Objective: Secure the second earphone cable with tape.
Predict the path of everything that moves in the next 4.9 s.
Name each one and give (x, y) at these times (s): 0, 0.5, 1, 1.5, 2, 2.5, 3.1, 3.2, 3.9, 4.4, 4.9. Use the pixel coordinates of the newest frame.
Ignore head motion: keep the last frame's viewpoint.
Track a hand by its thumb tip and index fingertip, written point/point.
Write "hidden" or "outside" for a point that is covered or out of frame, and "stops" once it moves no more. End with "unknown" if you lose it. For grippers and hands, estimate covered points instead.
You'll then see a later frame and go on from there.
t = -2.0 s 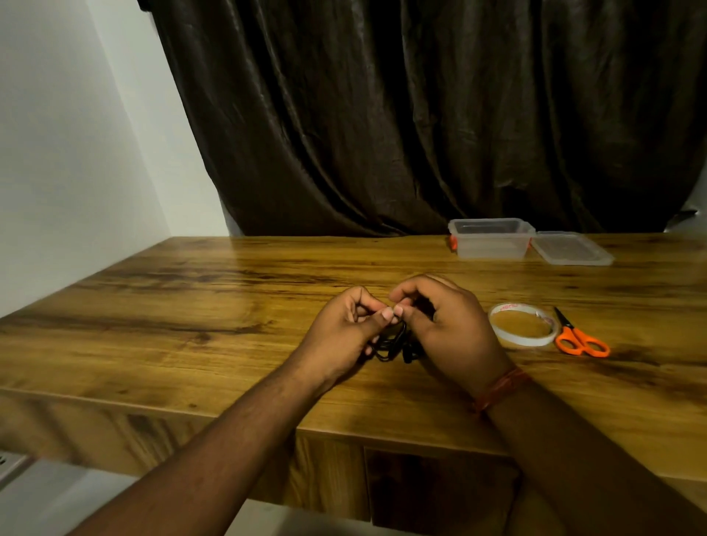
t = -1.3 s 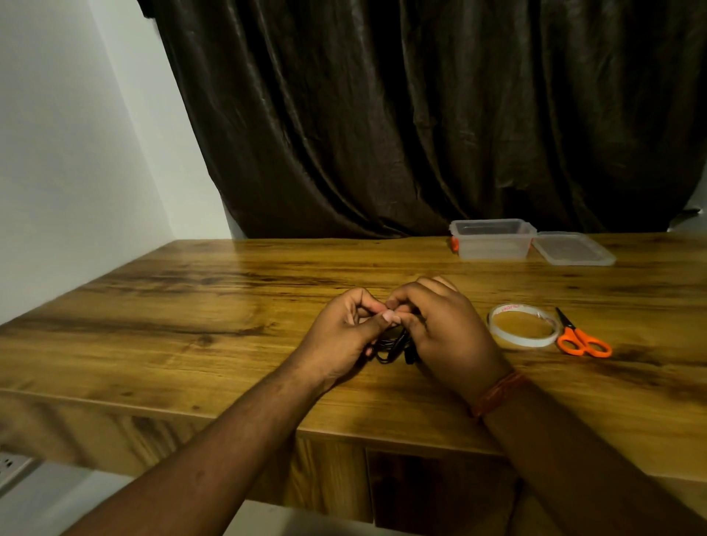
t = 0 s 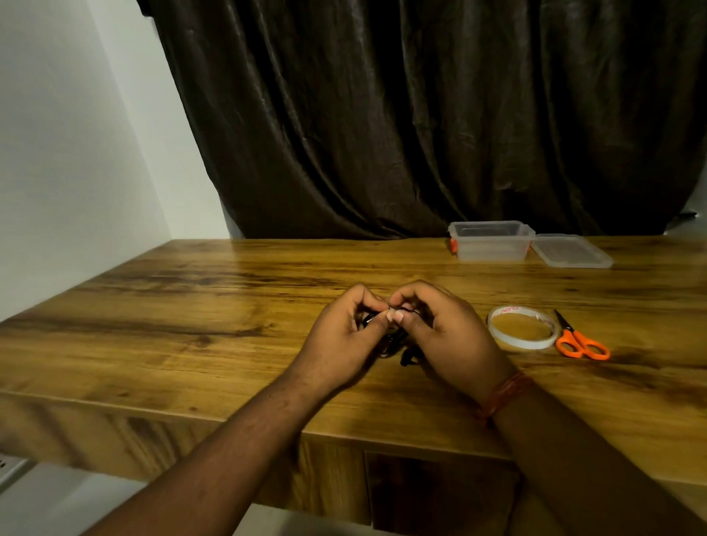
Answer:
coiled black earphones: (393, 334) (394, 330) (398, 333) (401, 337) (400, 340) (398, 340) (388, 343) (389, 342) (396, 342) (408, 348) (396, 329)
left hand: (393, 313)/(388, 312) (391, 310)/(387, 311) (395, 315)/(394, 316) (399, 316)/(398, 316) (396, 316)/(394, 318) (388, 313)/(384, 313) (383, 315)/(379, 312) (383, 312)/(379, 310) (395, 319)/(393, 320) (402, 321)/(403, 323) (383, 300)/(383, 293)
right hand: (396, 311)/(389, 302) (399, 308)/(392, 293) (404, 309)/(393, 303) (407, 319)/(400, 319) (410, 317)/(401, 315) (405, 321)/(391, 310) (394, 324)/(389, 318) (394, 316)/(390, 316) (400, 315)/(411, 313) (411, 319)/(407, 304) (403, 299)/(397, 294)

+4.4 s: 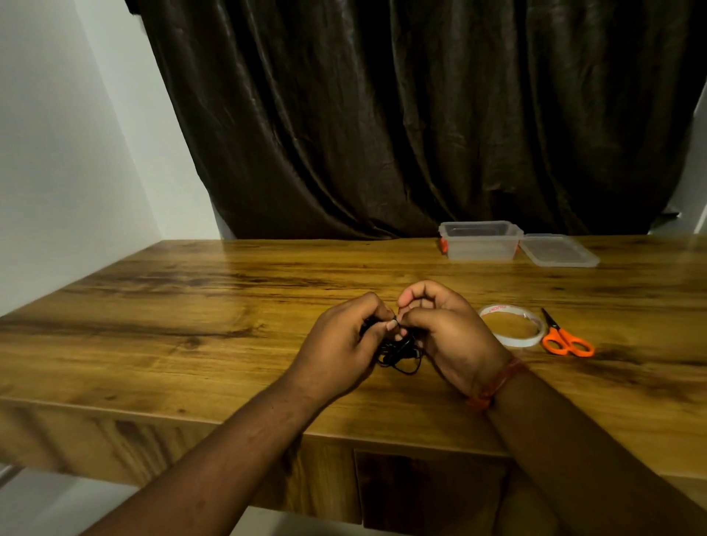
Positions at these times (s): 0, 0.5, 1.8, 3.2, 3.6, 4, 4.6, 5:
coiled black earphones: (398, 347) (386, 328) (380, 314) (378, 312) (374, 321) (374, 327) (374, 329) (356, 305)
left hand: (391, 320)/(393, 322) (373, 299)/(372, 292) (367, 303)/(369, 298) (371, 304)/(368, 302) (369, 308)/(370, 306) (376, 314)/(376, 304) (369, 315)/(387, 310) (338, 290)/(360, 287)
right hand: (400, 318)/(397, 303) (393, 298)/(387, 294) (391, 302)/(391, 293) (389, 301)/(390, 299) (387, 309)/(386, 306) (389, 309)/(384, 306) (385, 308)/(380, 300) (459, 270)/(454, 258)

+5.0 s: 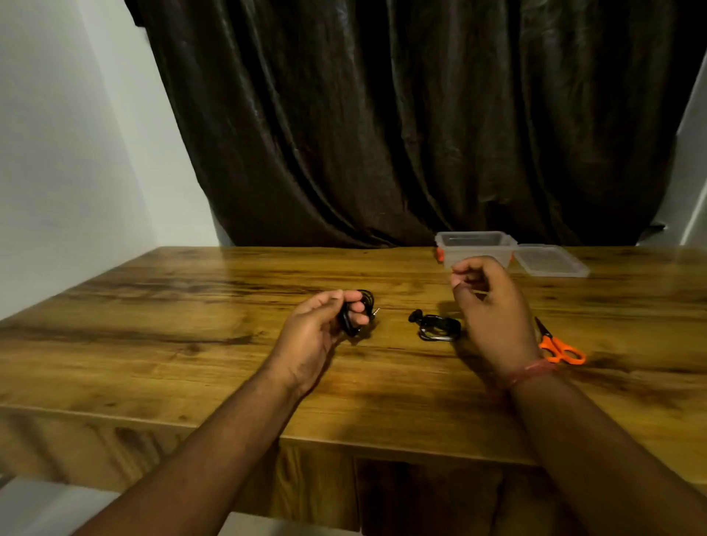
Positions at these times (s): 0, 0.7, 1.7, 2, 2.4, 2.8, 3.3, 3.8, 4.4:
coiled black earphones: (357, 313) (375, 295) (384, 331) (380, 313) (382, 307) (393, 326) (389, 319) (383, 316) (371, 311)
roll of clear tape: (502, 330) (495, 323) (433, 327) (434, 321) (434, 325) (434, 340) (431, 338) (425, 335) (412, 336)
left hand: (339, 298)/(360, 295) (377, 310)/(388, 299) (404, 332)/(404, 332) (379, 318)/(384, 322) (377, 316)/(379, 319) (383, 329)/(386, 332) (379, 320)/(378, 325) (374, 312)/(376, 318) (362, 307)/(367, 309)
right hand: (456, 279)/(452, 268) (491, 335)/(490, 330) (434, 352)/(430, 347) (452, 330)/(453, 334) (464, 331)/(461, 336) (457, 323)/(458, 344) (451, 324)/(451, 342) (453, 325)/(445, 329) (557, 349)/(572, 361)

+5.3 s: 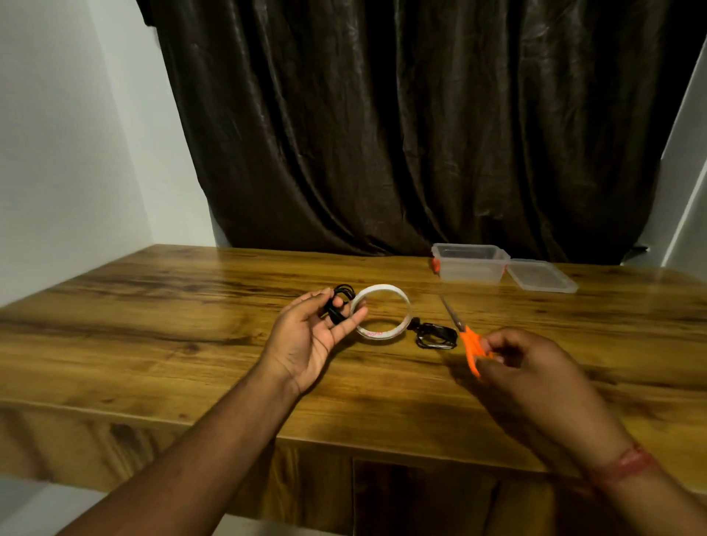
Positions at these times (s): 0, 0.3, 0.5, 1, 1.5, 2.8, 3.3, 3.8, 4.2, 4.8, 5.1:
coiled black earphones: (338, 303) (326, 303) (324, 304) (336, 307) (332, 305) (338, 307) (339, 309) (352, 320) (366, 331) (364, 349) (366, 345)
roll of clear tape: (381, 312) (369, 308) (366, 307) (377, 315) (373, 312) (374, 335) (464, 315) (496, 336) stops
orange-handled scissors: (468, 338) (355, 325) (353, 324) (356, 326) (357, 327) (556, 359) stops
left hand: (335, 295)/(336, 294) (324, 294)/(328, 294) (323, 294)/(326, 292) (333, 297)/(336, 298) (327, 296)/(333, 296) (332, 300)/(339, 301) (329, 295)/(333, 296) (345, 305)/(351, 308) (363, 319)/(365, 321) (377, 330)/(381, 334) (377, 330)/(379, 334)
right hand: (465, 360)/(463, 358) (348, 338)/(344, 357) (353, 312)/(333, 357) (356, 314)/(331, 358) (351, 325)/(343, 356) (395, 327)/(400, 318) (473, 329)/(465, 328) (495, 354)/(496, 342) (378, 324)/(377, 305) (384, 331)/(384, 323) (388, 331)/(387, 315)

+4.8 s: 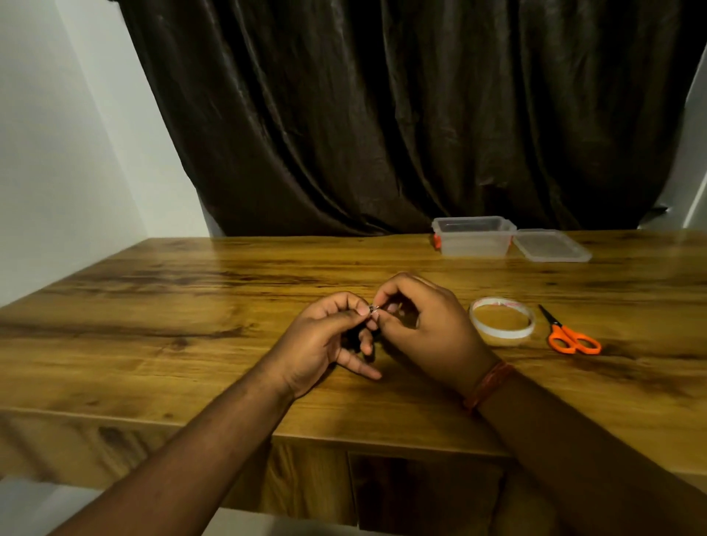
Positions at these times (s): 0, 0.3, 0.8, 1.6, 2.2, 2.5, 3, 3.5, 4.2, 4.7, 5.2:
coiled black earphones: (356, 335) (357, 331) (363, 326) (370, 336) (387, 317) (386, 317) (381, 318) (393, 327) (382, 324) (390, 332) (365, 324)
left hand: (369, 314)/(374, 318) (368, 314)/(371, 318) (369, 315)/(372, 319) (378, 315)/(391, 329) (384, 313)/(382, 315) (376, 310)/(375, 309) (375, 311)/(374, 307) (390, 326)/(389, 330) (380, 317)/(382, 317) (386, 329)/(385, 328) (381, 323)/(379, 325)
right hand: (377, 315)/(375, 306) (381, 314)/(379, 297) (390, 307)/(382, 306) (390, 300)/(384, 303) (396, 293)/(392, 297) (405, 281)/(399, 286) (414, 282)/(404, 280) (413, 284)/(401, 283) (393, 305)/(383, 310) (409, 289)/(403, 288) (391, 317)/(393, 314)

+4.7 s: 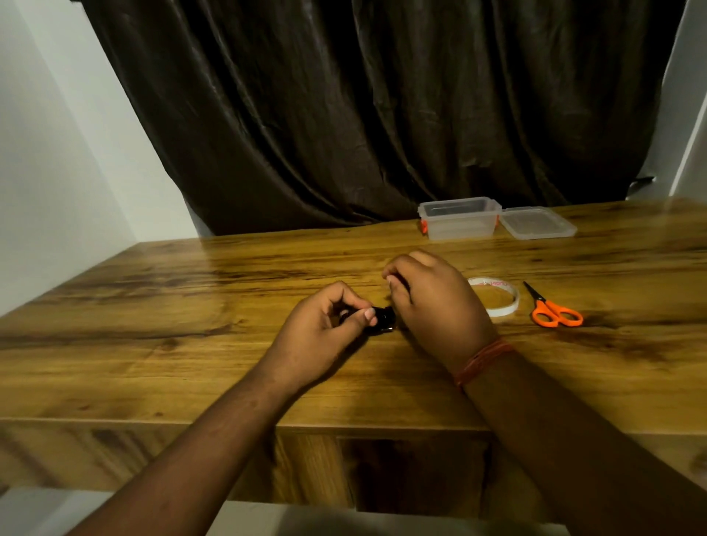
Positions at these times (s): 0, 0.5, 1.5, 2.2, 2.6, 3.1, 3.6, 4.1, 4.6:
coiled black earphones: (373, 318) (349, 312) (338, 305) (354, 309) (345, 306) (357, 303) (363, 303) stops
left hand: (370, 315)/(369, 314) (365, 310)/(363, 312) (354, 297)/(354, 300) (348, 294)/(347, 292) (342, 282)/(343, 290) (356, 300)/(346, 288) (361, 303)/(353, 294) stops
right hand: (391, 275)/(385, 274) (374, 303)/(377, 300) (364, 306)/(361, 298) (348, 324)/(356, 288) (357, 322)/(352, 283) (368, 307)/(358, 285) (372, 300)/(366, 270) (373, 297)/(363, 274) (373, 296)/(365, 284)

